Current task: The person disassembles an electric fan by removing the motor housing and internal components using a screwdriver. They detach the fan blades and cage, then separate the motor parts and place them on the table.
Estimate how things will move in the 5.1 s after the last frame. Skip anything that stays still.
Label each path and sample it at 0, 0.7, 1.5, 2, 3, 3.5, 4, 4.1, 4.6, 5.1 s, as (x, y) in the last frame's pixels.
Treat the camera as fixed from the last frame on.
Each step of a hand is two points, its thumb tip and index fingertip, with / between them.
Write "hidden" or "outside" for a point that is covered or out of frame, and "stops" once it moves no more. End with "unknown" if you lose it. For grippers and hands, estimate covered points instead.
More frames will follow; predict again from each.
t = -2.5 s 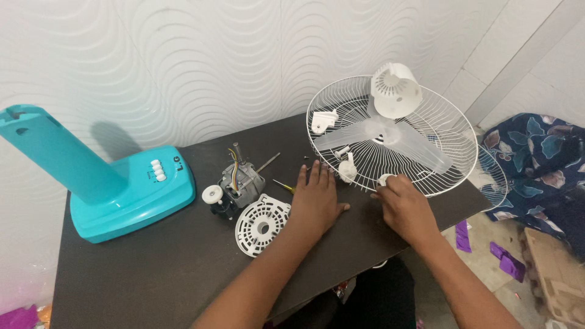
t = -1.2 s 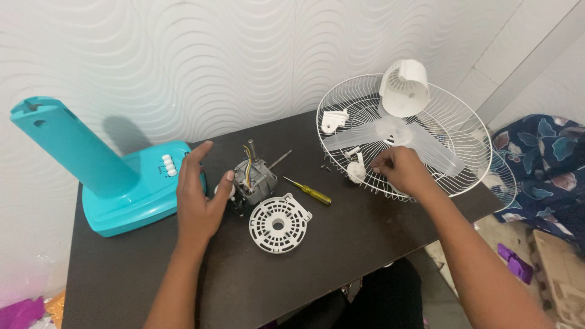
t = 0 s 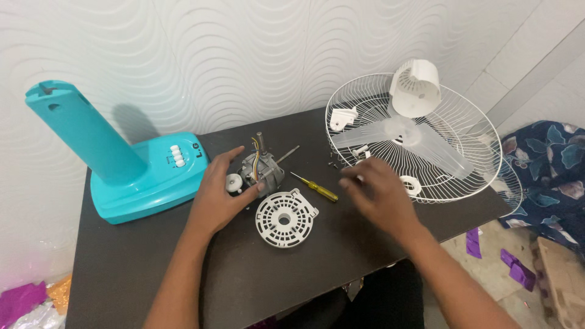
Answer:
grey fan motor with black gearbox: (259, 175) (252, 180) (259, 179) (254, 176) (262, 185) (265, 183) (261, 180) (262, 179) (276, 178) (259, 181)
round white slotted motor cover plate: (284, 219) (312, 195) (293, 216) (297, 216) (294, 230) stops
left hand: (263, 186)/(240, 148) (250, 205)/(246, 154) (281, 191)/(251, 157) (275, 195)/(251, 153) (264, 177)/(255, 151) (267, 194)/(254, 152) (264, 192)/(249, 149) (263, 190)/(247, 148) (247, 186)/(253, 154) (265, 196)/(249, 147)
right hand: (343, 186)/(346, 172) (325, 203)/(331, 179) (296, 225)/(306, 201) (304, 220)/(307, 202) (286, 227)/(292, 182) (264, 221)/(277, 161) (266, 213)/(277, 160) (268, 211)/(278, 160) (282, 204)/(293, 162) (270, 207)/(276, 158)

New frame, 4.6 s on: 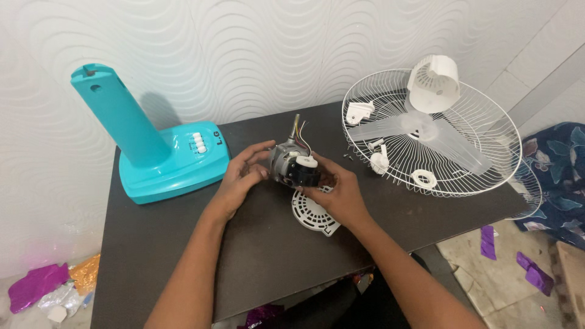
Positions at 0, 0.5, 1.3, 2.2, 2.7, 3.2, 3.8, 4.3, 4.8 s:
grey fan motor with black gearbox: (293, 165) (278, 168) (274, 160) (270, 169) (269, 166) (269, 167) (271, 165) stops
left hand: (265, 173)/(272, 144) (282, 182)/(268, 137) (271, 174)/(264, 136) (280, 197)/(271, 135) (274, 180)/(262, 137) (272, 179)/(264, 137) (287, 203)/(265, 127) (284, 191)/(286, 149) (285, 186)/(275, 154)
right hand: (298, 191)/(309, 153) (286, 194)/(294, 146) (277, 184)/(290, 149) (282, 202)/(279, 162) (279, 200)/(280, 161) (278, 202)/(280, 178) (282, 193)/(286, 170) (286, 182)/(292, 160) (347, 153)/(347, 138)

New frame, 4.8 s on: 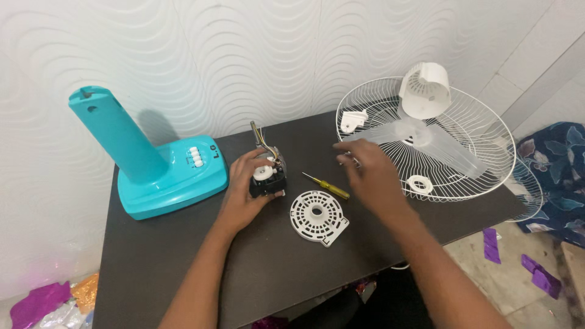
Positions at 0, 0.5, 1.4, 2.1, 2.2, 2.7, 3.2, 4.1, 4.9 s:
grey fan motor with black gearbox: (269, 173) (253, 159) (249, 158) (251, 158) (251, 158) (252, 157) (255, 157) (259, 158) (261, 160)
round white plastic knob: (372, 168) (372, 168) (315, 164) (269, 169) (269, 169) (270, 166) (272, 168) stops
left hand: (281, 195)/(270, 164) (262, 168)/(240, 147) (253, 163)/(231, 149) (260, 167)/(237, 150) (262, 168)/(238, 151) (263, 167)/(238, 151) (266, 169)/(242, 151) (264, 174)/(243, 155) (266, 175)/(246, 155)
right hand: (341, 160)/(340, 146) (374, 173)/(378, 160) (322, 174)/(321, 156) (276, 182)/(277, 165) (275, 181)/(277, 164) (276, 181)/(278, 163) (276, 182)/(279, 167) (277, 184)/(279, 169) (277, 177)/(279, 166)

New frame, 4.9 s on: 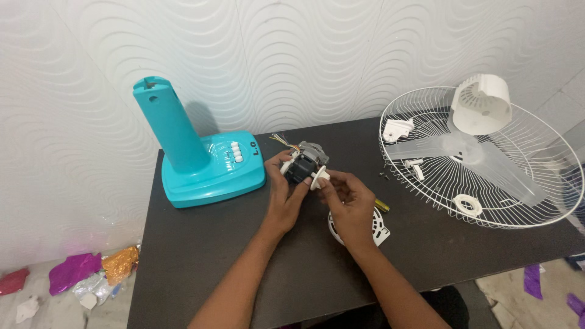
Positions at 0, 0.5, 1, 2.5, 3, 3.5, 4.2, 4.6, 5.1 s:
grey fan motor with black gearbox: (304, 164) (301, 163) (291, 160) (296, 160) (287, 160) stops
round white plastic knob: (320, 178) (311, 175) (301, 166) (318, 171) (432, 151) (442, 166) (458, 187) stops
left hand: (307, 179)/(290, 157) (302, 175)/(286, 157) (295, 170)/(279, 158) (303, 173)/(282, 157) (291, 171)/(270, 157) (292, 171)/(273, 156) stops
right hand: (321, 183)/(322, 172) (322, 185)/(312, 179) (309, 175)/(303, 160) (320, 176)/(321, 168) (432, 160)/(442, 147) (447, 177)/(449, 163) (404, 165)/(408, 159) (407, 165)/(405, 158) (403, 163)/(404, 154)

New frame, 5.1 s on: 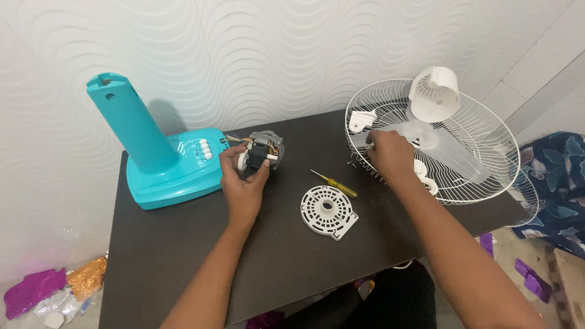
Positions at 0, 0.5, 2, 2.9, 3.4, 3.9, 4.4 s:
thin white plastic rod: (369, 146) (370, 146) (288, 158) stops
right hand: (369, 151)/(370, 142) (371, 152)/(374, 148) (299, 169)/(297, 159) (295, 173)/(295, 160) (294, 169)/(294, 156) (298, 160)/(296, 166) (296, 160)/(295, 160)

